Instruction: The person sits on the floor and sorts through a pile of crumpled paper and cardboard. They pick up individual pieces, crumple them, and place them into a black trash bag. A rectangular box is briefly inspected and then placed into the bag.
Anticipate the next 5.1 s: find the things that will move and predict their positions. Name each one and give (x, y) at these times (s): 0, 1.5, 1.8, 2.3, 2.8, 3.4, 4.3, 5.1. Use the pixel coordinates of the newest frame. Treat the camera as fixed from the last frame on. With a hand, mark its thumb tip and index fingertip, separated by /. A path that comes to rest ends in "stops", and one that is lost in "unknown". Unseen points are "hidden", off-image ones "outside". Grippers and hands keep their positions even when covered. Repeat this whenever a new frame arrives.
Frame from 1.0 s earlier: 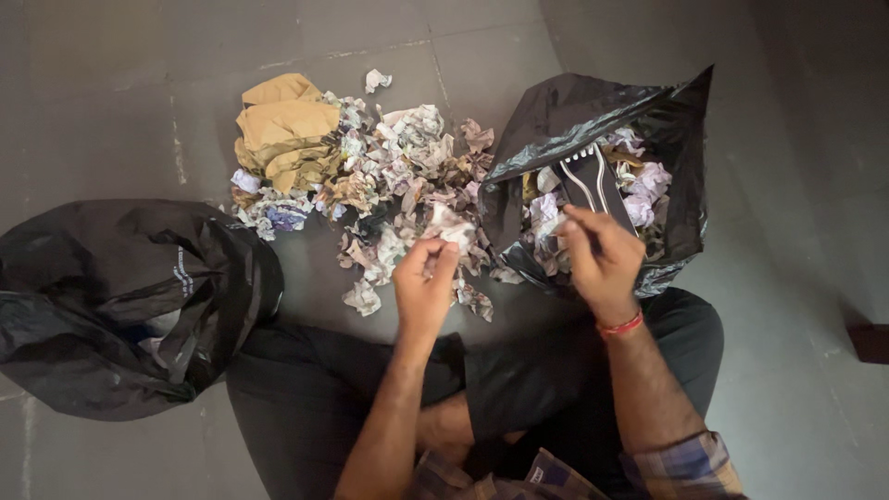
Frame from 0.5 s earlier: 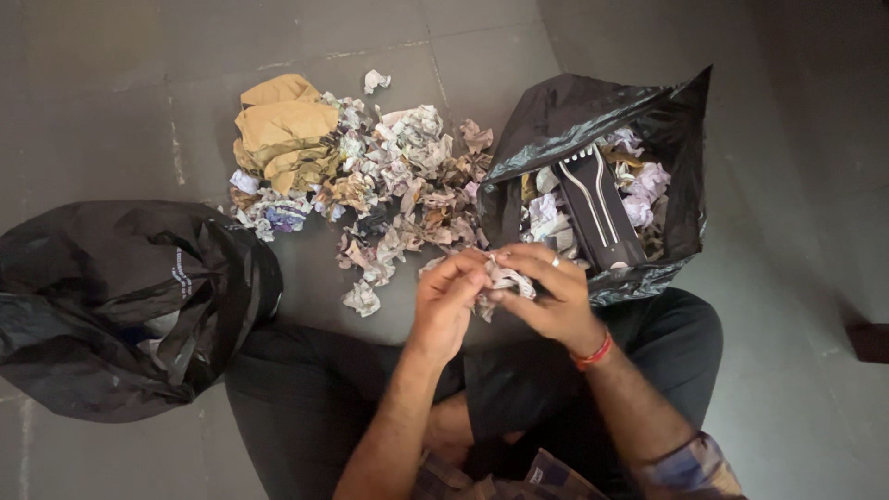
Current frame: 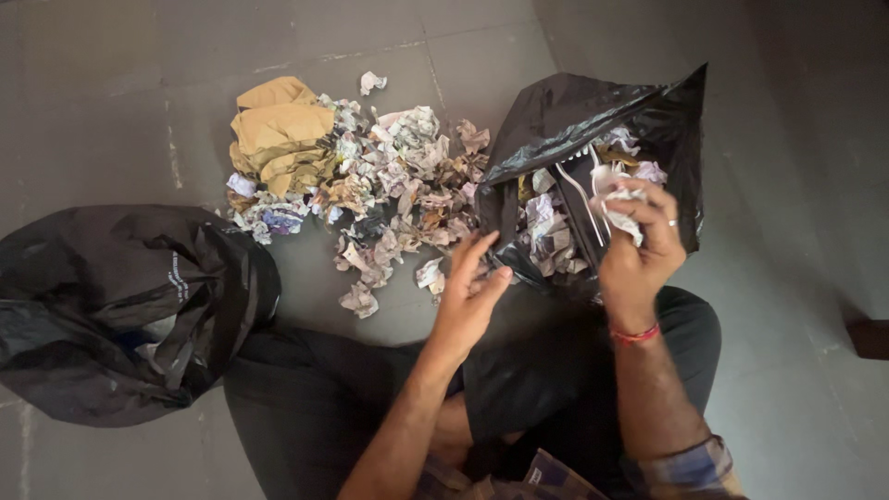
crumpled whitish paper piece: (618, 204) (539, 204) (539, 204) (539, 204) (539, 204) (539, 204) hidden hidden
crumpled white paper with red marks: hidden (463, 292) (451, 279) (473, 265) (471, 277) (489, 275) (537, 220) (536, 201)
crumpled printed newspaper scrap: hidden hidden hidden hidden (410, 239) (389, 316) stops
left hand: (507, 272)/(498, 238) (446, 290)/(442, 270) (439, 278)/(432, 264) (458, 258)/(446, 237) (423, 243)/(404, 233) (485, 274)/(484, 254) (495, 269)/(489, 243) (460, 260)/(455, 240)
right hand: (612, 208)/(611, 197) (588, 204)/(590, 189) (583, 207)/(584, 191) (505, 270)/(517, 236) (498, 272)/(485, 248) (498, 270)/(502, 251) (556, 230)/(550, 227) (535, 244)/(532, 236)

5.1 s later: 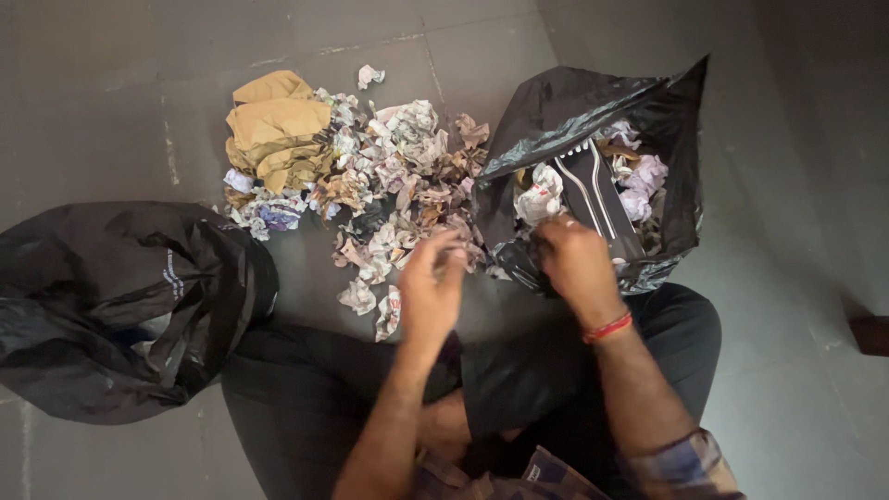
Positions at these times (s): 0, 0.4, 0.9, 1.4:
crumpled printed newspaper scrap: (388, 312) (431, 292) (480, 269) (504, 241)
left hand: (463, 255)/(458, 235) (414, 294)/(411, 293) (478, 262)/(458, 252) (493, 290)/(498, 260)
right hand: (539, 240)/(536, 232) (542, 226)/(546, 214) (499, 289)/(506, 255) (504, 271)/(507, 240)

